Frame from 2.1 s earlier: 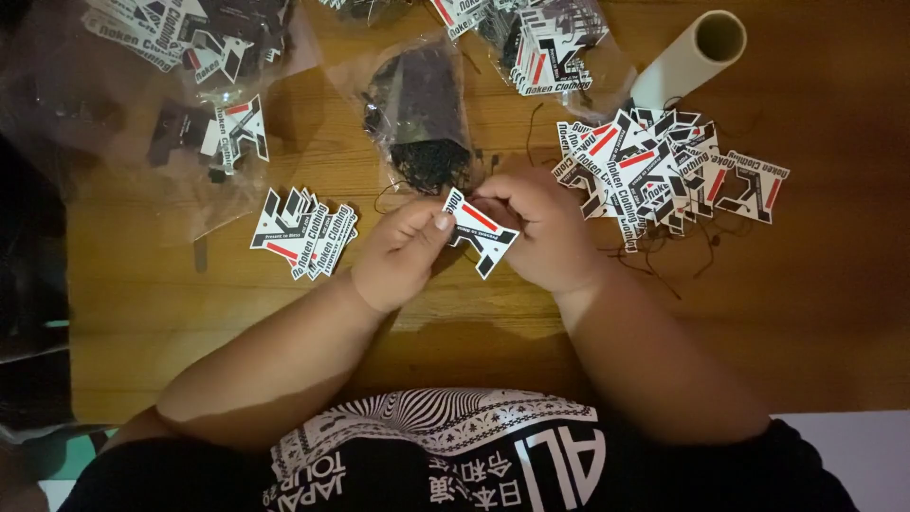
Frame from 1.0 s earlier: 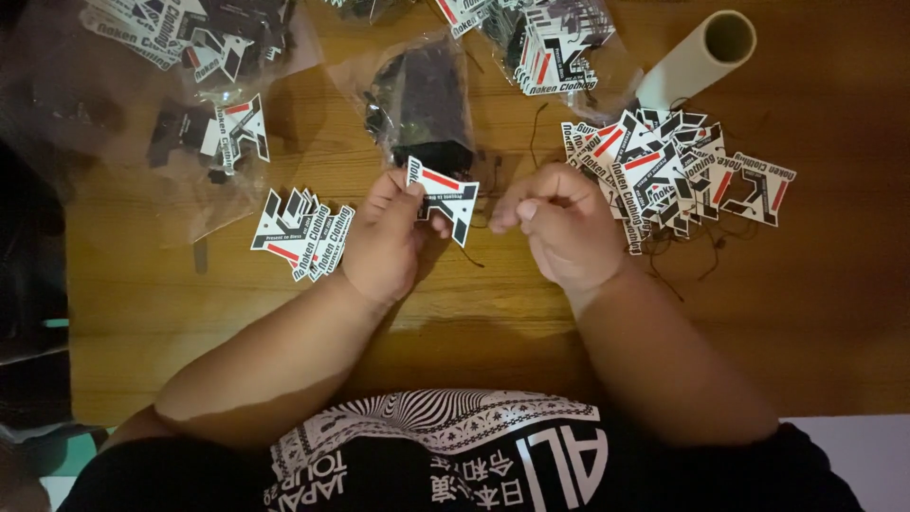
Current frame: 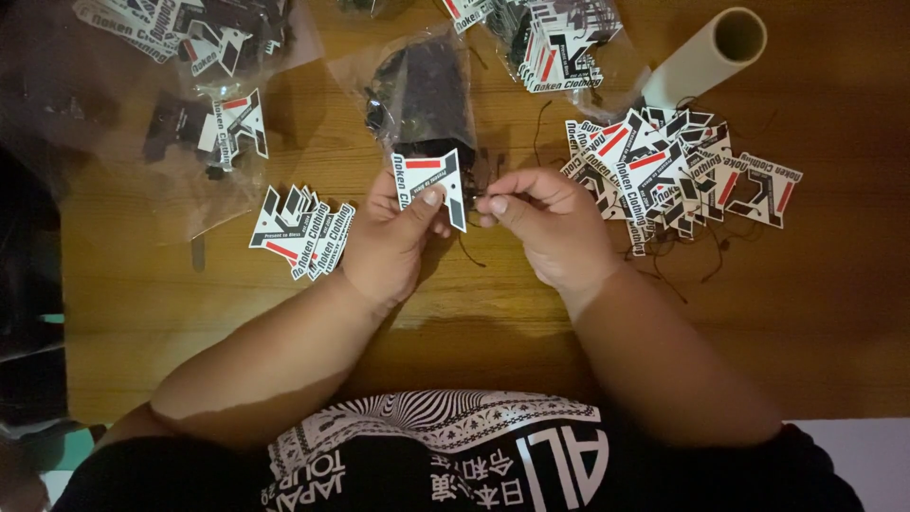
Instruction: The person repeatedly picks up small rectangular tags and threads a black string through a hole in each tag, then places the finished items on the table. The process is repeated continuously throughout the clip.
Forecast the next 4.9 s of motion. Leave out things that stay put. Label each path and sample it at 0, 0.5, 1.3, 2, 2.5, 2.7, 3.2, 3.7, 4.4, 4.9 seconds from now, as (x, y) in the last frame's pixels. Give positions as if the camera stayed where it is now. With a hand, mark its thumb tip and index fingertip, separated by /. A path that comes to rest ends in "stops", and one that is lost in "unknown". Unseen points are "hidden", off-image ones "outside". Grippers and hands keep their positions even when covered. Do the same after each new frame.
white, black and red clothing tag: (432, 185) (438, 205) (453, 214) (462, 230) (459, 223) (445, 215) (453, 215) (467, 255) (447, 220) (468, 239)
thin black string: (479, 199) (491, 204) (487, 215) (487, 205) (522, 205) (514, 207) (483, 215) (476, 217) (467, 221) (481, 197)
left hand: (445, 189)/(434, 171) (454, 199)/(450, 190) (466, 215)/(457, 204) (475, 231)/(464, 239) (464, 224)/(461, 232) (447, 214)/(446, 210) (425, 204)/(439, 201) (452, 225)/(453, 208) (445, 208)/(433, 194) (463, 234)/(457, 215)
right hand: (490, 203)/(494, 189) (502, 202)/(503, 194) (484, 218)/(477, 219) (492, 197)/(483, 203) (623, 143)/(605, 152) (569, 170)/(576, 164) (481, 232)/(481, 210) (484, 240)/(486, 216) (470, 233)/(470, 225) (498, 200)/(495, 191)

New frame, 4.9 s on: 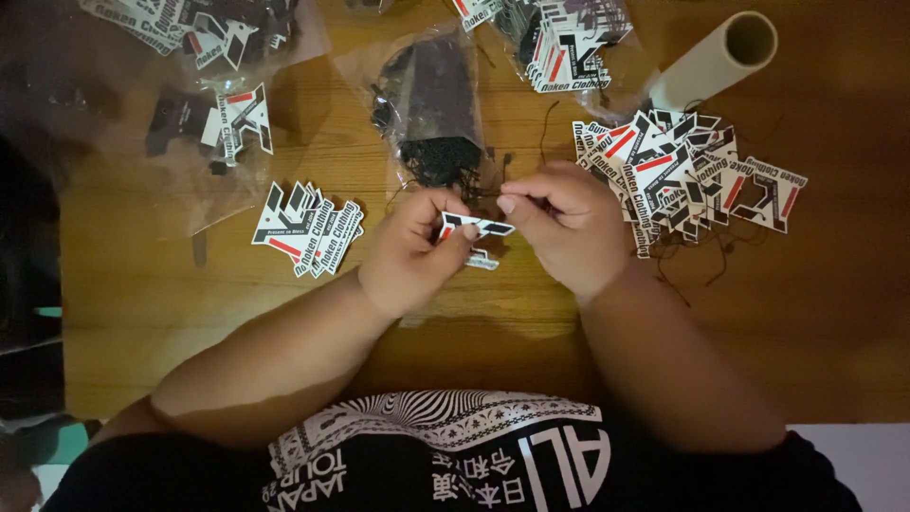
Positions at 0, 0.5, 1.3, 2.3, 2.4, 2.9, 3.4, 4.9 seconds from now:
white, black and red clothing tag: (475, 236) (448, 207) (452, 223) (456, 220) (463, 233) (457, 243) (436, 234) (675, 199)
thin black string: (489, 195) (467, 225) (473, 219) (477, 219) (484, 225) (476, 237) (464, 240) hidden
left hand: (470, 231)/(465, 212) (443, 198)/(432, 181) (463, 220)/(438, 202) (461, 220)/(445, 208) (472, 233)/(453, 218) (478, 244)/(446, 227) (454, 227)/(422, 218) (422, 223)/(448, 215)
right hand: (506, 198)/(504, 189) (475, 236)/(465, 225) (480, 229)/(479, 227) (483, 232)/(480, 236) (494, 214)/(489, 219) (482, 248)/(482, 248) (468, 262)/(471, 245) (481, 233)/(494, 201)

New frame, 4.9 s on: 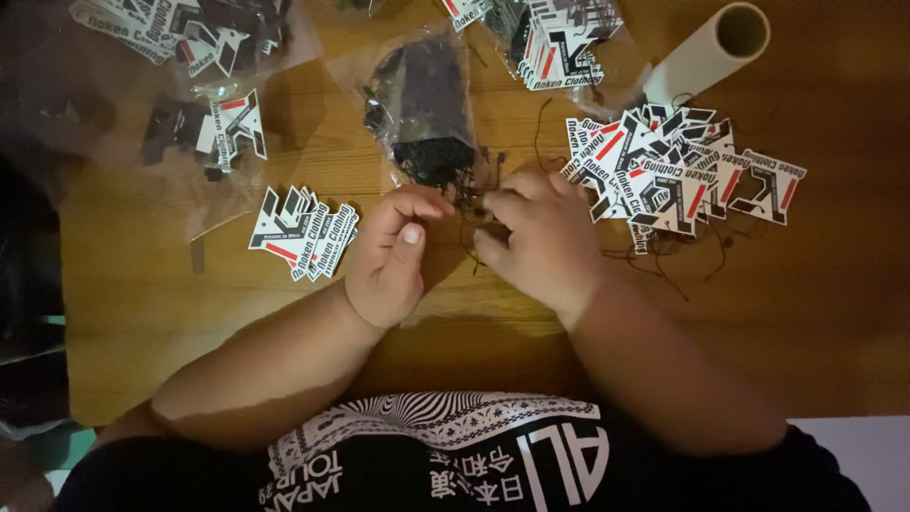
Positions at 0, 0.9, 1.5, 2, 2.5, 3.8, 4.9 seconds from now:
white, black and red clothing tag: hidden hidden hidden hidden (355, 201) (430, 298) (466, 251)
thin black string: hidden (464, 203) (505, 174) (509, 205) (565, 212) (514, 206) (468, 220)
left hand: (412, 224)/(438, 216) (368, 220)/(349, 188) (364, 230)/(345, 196) (375, 202)/(363, 184) (375, 198)/(361, 170) (459, 252)/(446, 272) (450, 232)/(459, 222)
right hand: (474, 232)/(486, 201) (466, 214)/(467, 208) (538, 177)/(539, 183) (562, 189)/(555, 206) (610, 194)/(549, 225) (547, 196)/(545, 215) (479, 227)/(472, 220)

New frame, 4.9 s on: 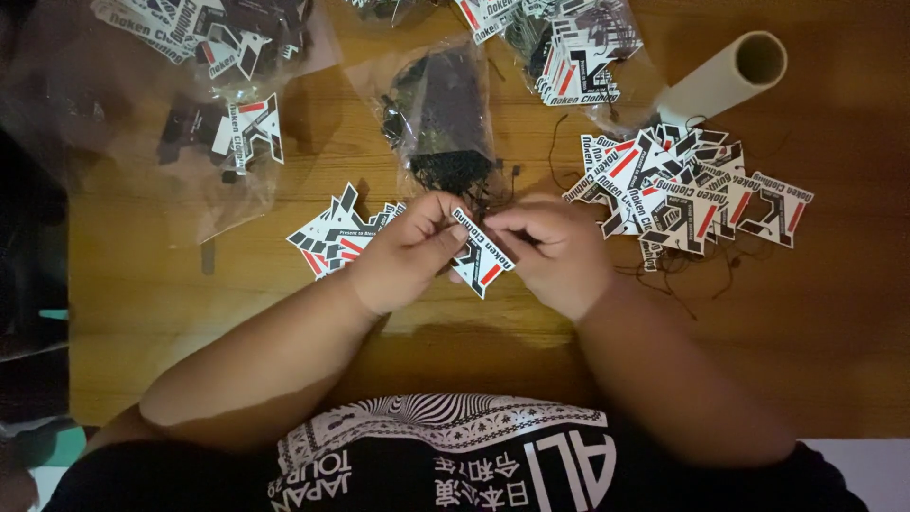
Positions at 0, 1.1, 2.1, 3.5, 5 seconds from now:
white, black and red clothing tag: (479, 255) (470, 214) (470, 240) (478, 246) (474, 259)
thin black string: (483, 225) (497, 244) (499, 237) (555, 204) (497, 238)
left hand: (464, 235)/(473, 226) (457, 234)/(436, 196) (469, 251)/(456, 208) (463, 247)/(461, 243) (472, 259)/(479, 226)
right hand: (494, 232)/(488, 224) (501, 234)/(499, 228) (492, 240)/(489, 246) (611, 171)/(584, 176) (502, 237)/(503, 226)

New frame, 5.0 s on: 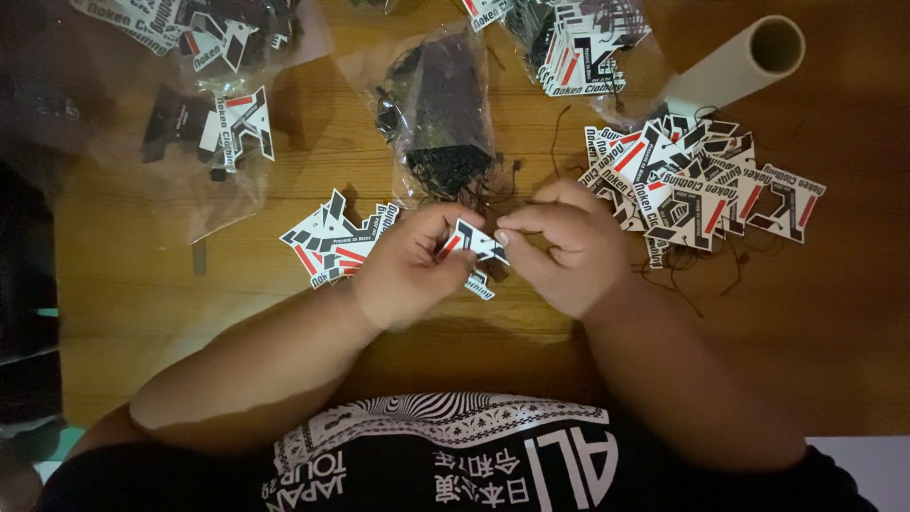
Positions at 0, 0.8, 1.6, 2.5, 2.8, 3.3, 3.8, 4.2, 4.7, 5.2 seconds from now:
white, black and red clothing tag: (473, 253) (471, 261) (466, 273) (458, 260) (456, 257) (648, 143) stops
thin black string: (496, 232) (490, 232) (485, 253) (480, 249) (481, 250) (689, 125) hidden hidden hidden hidden
thin black string: hidden hidden hidden hidden hidden hidden hidden (495, 213) (531, 191) (540, 225)
left hand: (471, 253)/(478, 220) (474, 258)/(469, 241) (479, 273)/(461, 252) (485, 263)/(455, 250) (481, 257)/(458, 245) (449, 239)/(452, 210) (416, 247)/(392, 184) (391, 230)/(398, 192) (399, 241)/(399, 191) (418, 254)/(413, 222)
right hand: (501, 231)/(502, 220) (503, 231)/(500, 223) (492, 244)/(491, 255) (500, 244)/(484, 238) (490, 257)/(484, 251) (698, 138)/(717, 117) (501, 230)/(513, 192) (499, 221)/(510, 218) (547, 197)/(547, 191) (602, 222)/(623, 218)

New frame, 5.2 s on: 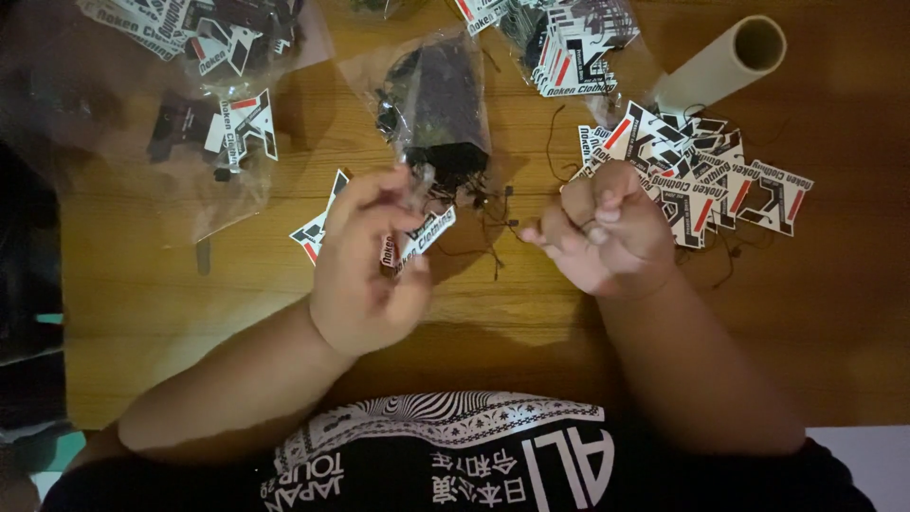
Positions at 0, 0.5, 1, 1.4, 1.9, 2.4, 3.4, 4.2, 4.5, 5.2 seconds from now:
white, black and red clothing tag with black back: (418, 232) (435, 208) (421, 266) (451, 294) (441, 291) (446, 280) (451, 232) (457, 235) (466, 238) (469, 240)
thin black string: (535, 223) (512, 285) (515, 295) (508, 295) (477, 272) (480, 260) (493, 251) stops
left hand: (418, 253)/(413, 222) (400, 196)/(431, 170) (433, 223)/(474, 242) (485, 283)/(483, 272) (478, 274)/(478, 267) (450, 253)/(448, 248) (450, 232)/(451, 225) (461, 249)/(460, 230) (467, 261)/(466, 235) (458, 270)/(467, 248)
right hand: (595, 219)/(613, 215) (520, 258)/(527, 244) (526, 286)/(530, 273) (516, 292)/(516, 294) (477, 279)/(475, 275) (485, 263)/(479, 258) (486, 238)/(490, 234) (498, 234)/(506, 241) (495, 236)/(504, 244) (486, 235)/(497, 228)

